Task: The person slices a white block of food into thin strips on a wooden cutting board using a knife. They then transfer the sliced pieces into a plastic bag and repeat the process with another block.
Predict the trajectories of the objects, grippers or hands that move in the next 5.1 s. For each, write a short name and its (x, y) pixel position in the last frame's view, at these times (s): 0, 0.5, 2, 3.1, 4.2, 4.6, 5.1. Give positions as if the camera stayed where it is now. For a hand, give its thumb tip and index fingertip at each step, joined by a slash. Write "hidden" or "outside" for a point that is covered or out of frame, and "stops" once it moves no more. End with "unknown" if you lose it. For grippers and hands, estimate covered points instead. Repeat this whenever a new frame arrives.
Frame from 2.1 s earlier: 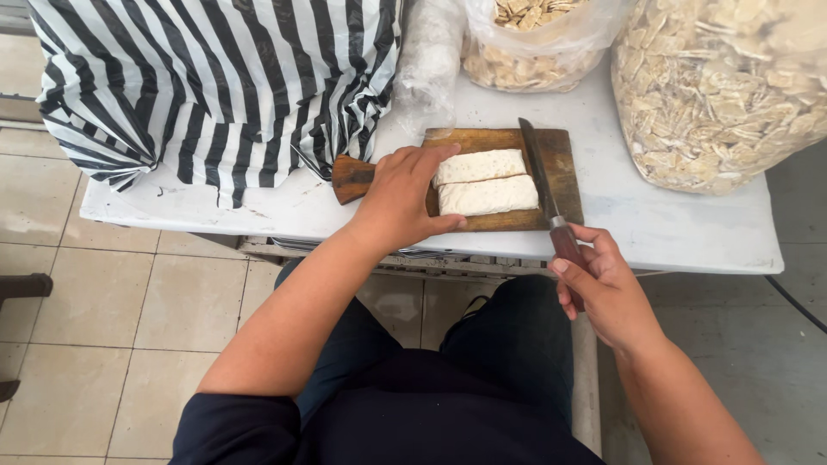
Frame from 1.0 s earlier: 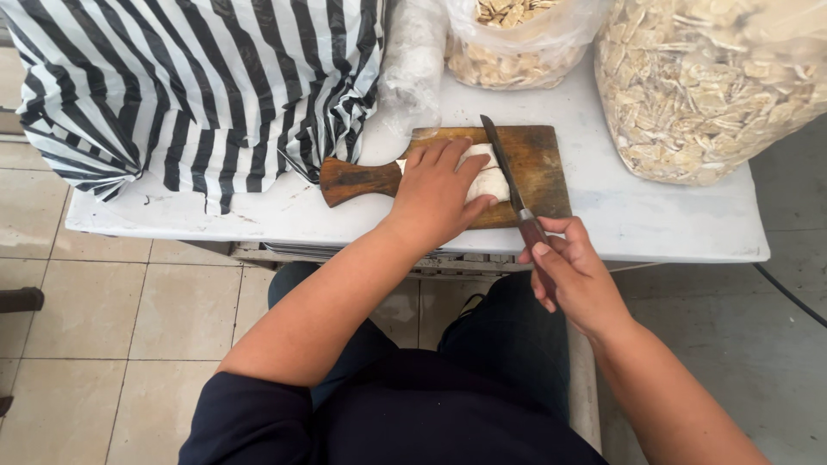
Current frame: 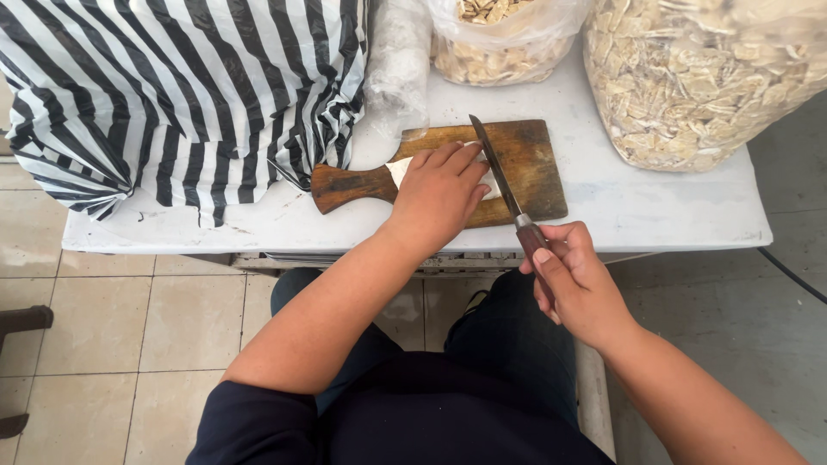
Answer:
knife with wooden handle: (516, 209) (515, 208) (501, 178) (516, 215) (524, 221) (551, 245) (537, 216)
right hand: (542, 253)/(540, 234) (535, 250)/(535, 236) (518, 210)/(520, 200) (539, 255)/(536, 242) (549, 253)/(530, 212) (578, 281)/(555, 240) (563, 253)/(550, 212)

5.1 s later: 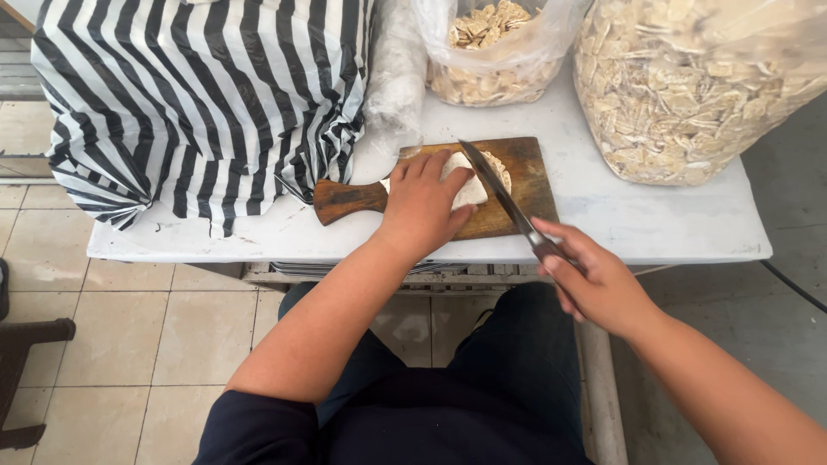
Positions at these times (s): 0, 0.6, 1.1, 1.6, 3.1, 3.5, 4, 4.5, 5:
knife with wooden handle: (525, 226) (499, 166) (511, 185) (499, 178) (500, 200) (483, 182) (509, 210) (502, 206) (500, 206)
white block of tempeh: (435, 183) (428, 168) (425, 168) (423, 164) (417, 161) stops
wooden cutting board with handle: (463, 190) (455, 173) (443, 165) stops
left hand: (469, 210)/(469, 173) (464, 192)/(461, 156) (461, 189)/(457, 151) (458, 187)/(453, 148) (455, 177)/(447, 143) stops
right hand: (550, 262)/(538, 223) (518, 200)/(509, 174) (532, 210)/(519, 181) (519, 204)/(506, 178) (518, 227)/(506, 195) (500, 212)/(489, 182) (528, 239)/(514, 209) (523, 236)/(509, 201) (517, 232)/(503, 203)

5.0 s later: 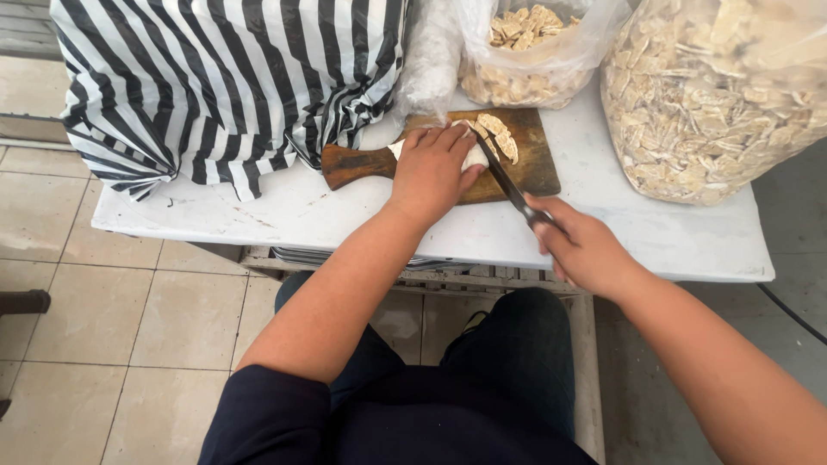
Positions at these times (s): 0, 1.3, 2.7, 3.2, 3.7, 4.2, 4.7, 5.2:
knife with wooden handle: (521, 203) (504, 177) (505, 186) (551, 213) (511, 187) (543, 234) (518, 197) (497, 178)
right hand: (537, 229)/(523, 200) (520, 203)/(507, 174) (522, 211)/(508, 184) (571, 245)/(555, 217) (528, 216)/(515, 186) (561, 263)/(546, 236) (535, 225)/(522, 194) (511, 201)/(498, 174)

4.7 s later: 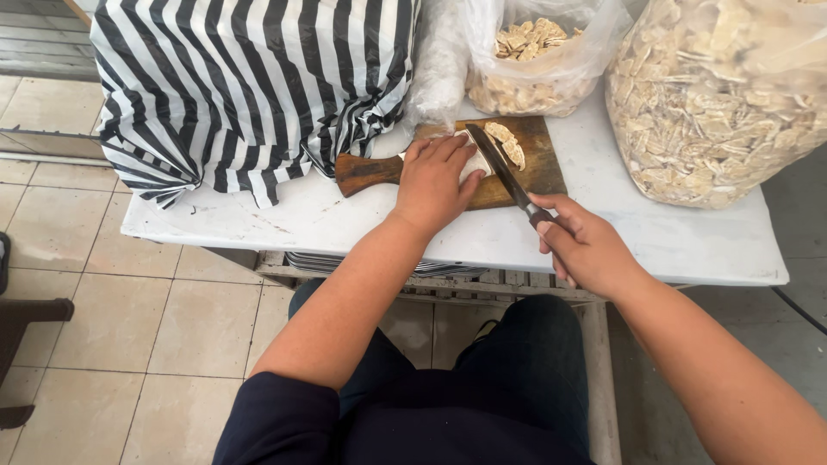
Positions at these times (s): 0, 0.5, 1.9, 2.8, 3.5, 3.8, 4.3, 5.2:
knife with wooden handle: (523, 201) (502, 184) (505, 189) (521, 206) (560, 246) (526, 206) (500, 186) (518, 206)
right hand: (541, 229)/(528, 199) (516, 206)/(504, 180) (524, 216)/(510, 188) (540, 232)/(526, 205) (583, 271)/(567, 247) (547, 235)/(532, 207) (515, 213)/(501, 185) (537, 233)/(523, 206)

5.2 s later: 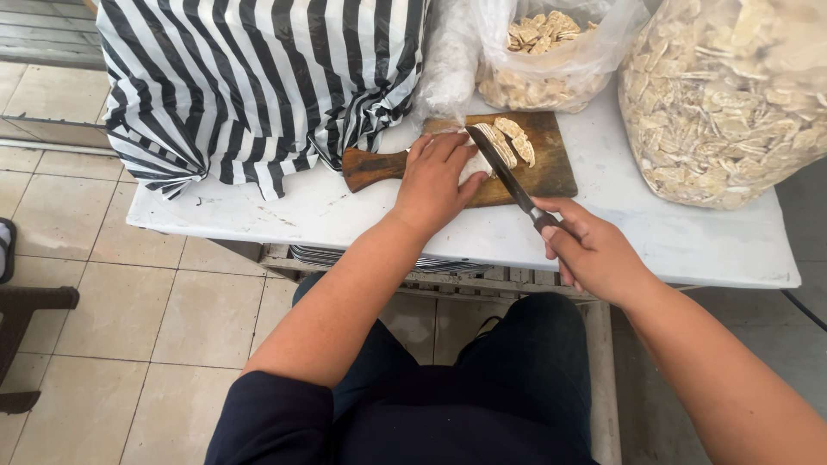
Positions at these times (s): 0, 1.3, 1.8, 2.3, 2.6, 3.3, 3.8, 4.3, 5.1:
knife with wooden handle: (526, 203) (527, 206) (512, 197) (510, 192) (530, 188) (536, 199) (526, 191) (544, 227) (530, 198)
left hand: (481, 176)/(473, 150) (481, 176)/(471, 148) (481, 175)/(472, 150) (483, 183)/(472, 146) (479, 181)/(469, 140) (492, 173)/(490, 141) stops
right hand: (545, 232)/(531, 203) (547, 235)/(532, 207) (532, 226)/(517, 197) (527, 221)/(515, 193) (545, 215)/(534, 189) (556, 231)/(542, 199) (542, 223)/(530, 192) (558, 257)/(546, 229) (547, 228)/(535, 198)

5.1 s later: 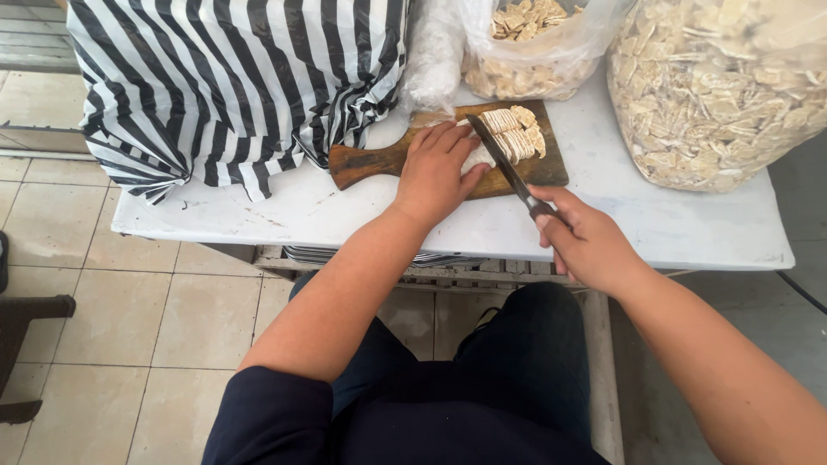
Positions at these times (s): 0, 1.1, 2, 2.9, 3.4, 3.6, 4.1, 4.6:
knife with wooden handle: (523, 192) (531, 196) (544, 228) (510, 179) (546, 229) (570, 230) (525, 196) (517, 195)
right hand: (542, 222)/(529, 192) (548, 225)/(534, 196) (562, 258)/(548, 231) (528, 209)/(514, 179) (563, 258)/(551, 231) (593, 261)/(577, 229) (544, 225)/(529, 195) (530, 220)/(521, 196)

